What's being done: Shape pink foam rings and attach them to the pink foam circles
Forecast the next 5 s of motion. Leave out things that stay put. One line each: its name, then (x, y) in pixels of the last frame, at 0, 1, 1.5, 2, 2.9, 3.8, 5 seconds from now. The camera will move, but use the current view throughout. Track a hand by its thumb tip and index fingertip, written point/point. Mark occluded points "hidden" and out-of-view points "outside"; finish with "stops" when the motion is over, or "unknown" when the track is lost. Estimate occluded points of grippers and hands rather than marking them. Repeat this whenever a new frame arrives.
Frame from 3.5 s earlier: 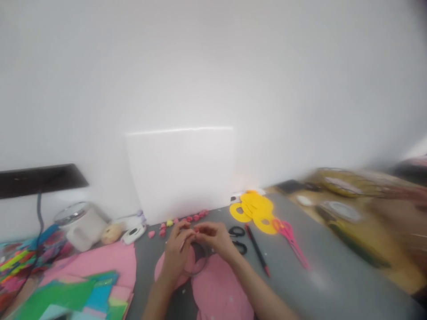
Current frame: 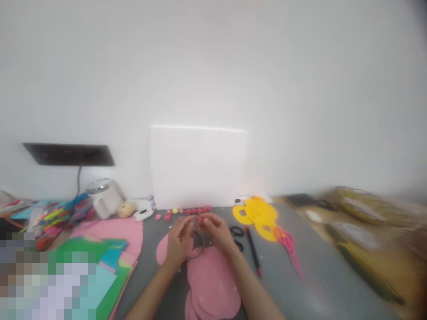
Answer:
small rolled pink foam flower: (200, 220) (196, 226) (200, 226) stops
left hand: (192, 224)/(195, 219) (194, 232)/(197, 227) (177, 264)/(183, 266) outside outside (124, 290)/(117, 304) (123, 283)/(113, 295)
right hand: (205, 220)/(201, 218) (197, 228)/(197, 225) (200, 228)/(200, 225) (204, 228)/(204, 225) stops

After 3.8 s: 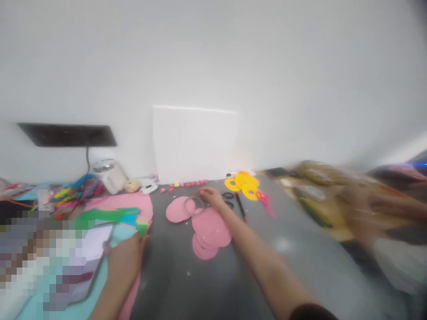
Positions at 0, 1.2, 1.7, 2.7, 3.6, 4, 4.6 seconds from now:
small rolled pink foam flower: (201, 192) (201, 192) (202, 191) (202, 192) (201, 193) (193, 185) (192, 187)
left hand: (146, 236)/(141, 247) (142, 234)/(135, 244) (145, 225)/(138, 236) (143, 238)/(136, 248) (170, 218)/(172, 222) (188, 192)/(190, 184) (192, 188)/(192, 186)
right hand: (201, 192)/(200, 192) (201, 192)/(200, 191) (202, 191)/(200, 192) (201, 192)/(200, 191) (201, 193)/(200, 191) (196, 187)/(194, 185) (195, 186)/(193, 186)

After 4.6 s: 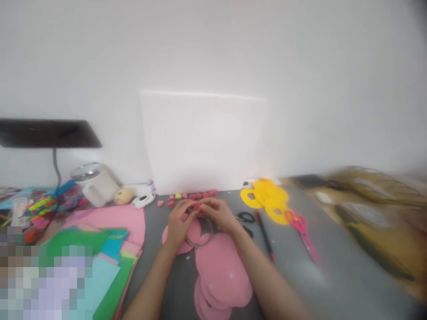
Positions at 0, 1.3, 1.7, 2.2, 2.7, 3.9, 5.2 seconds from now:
small rolled pink foam flower: (197, 207) (197, 212) (197, 211) (198, 211) (197, 213) (199, 213) (224, 192)
left hand: (197, 209)/(198, 205) (198, 213)/(202, 202) (198, 213)/(199, 198) (198, 213)/(196, 196) (196, 215)/(197, 200) (197, 217)/(201, 203) (195, 210)/(191, 196)
right hand: (202, 206)/(198, 205) (200, 213)/(197, 204) (200, 213)/(197, 202) (202, 213)/(198, 201) (197, 214)/(194, 204) (200, 216)/(196, 205) (223, 195)/(223, 193)

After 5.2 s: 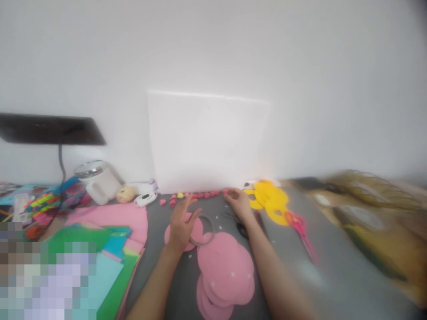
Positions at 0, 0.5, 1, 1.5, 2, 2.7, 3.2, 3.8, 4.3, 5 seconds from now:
thin clear tape roll: (202, 229) (202, 229) (202, 229) (202, 229) (201, 231) (190, 238) stops
pink foam spiral cutout: (225, 266) (225, 266) (225, 266) (225, 266) (225, 266) (218, 261) (217, 264) (224, 280) (215, 292) (215, 314)
left hand: (198, 209)/(194, 195) (198, 209)/(195, 196) (198, 210)/(198, 197) (183, 208)/(191, 194) (198, 246)/(203, 242) (192, 249)/(196, 250) (206, 263)/(204, 259) (211, 277)/(207, 270) (209, 274)/(207, 272) (213, 280)/(207, 281)
right hand: (225, 195)/(225, 193) (224, 196)/(223, 193) (224, 196)/(221, 194) (226, 193)/(224, 190) (226, 235)/(220, 234) (231, 264)/(225, 251) (230, 265)/(225, 244) (236, 265)/(231, 250) (217, 286)/(217, 267) (223, 297)/(214, 278)

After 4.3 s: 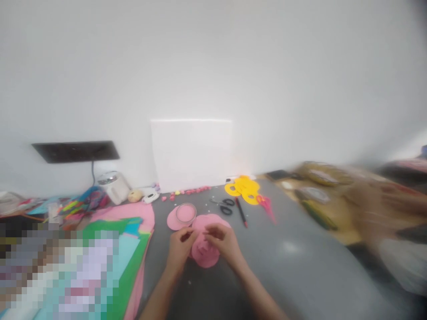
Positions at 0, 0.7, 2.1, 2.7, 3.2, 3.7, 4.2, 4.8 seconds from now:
pink foam spiral cutout: (204, 242) (203, 249) (202, 253) (202, 252) (203, 254) (203, 252) (206, 249) (199, 224)
left hand: (199, 232)/(199, 234) (201, 232)/(198, 237) (202, 233)/(200, 240) (202, 232)/(200, 240) (201, 234)/(200, 242) (203, 234)/(201, 243) (205, 231)/(202, 241) (198, 205)/(197, 213)
right hand: (203, 235)/(205, 231) (205, 236)/(202, 233) (205, 231)/(203, 237) (205, 235)/(206, 228) (205, 236)/(205, 228) (205, 239)/(208, 229) (206, 235)/(211, 236) (200, 208)/(201, 208)

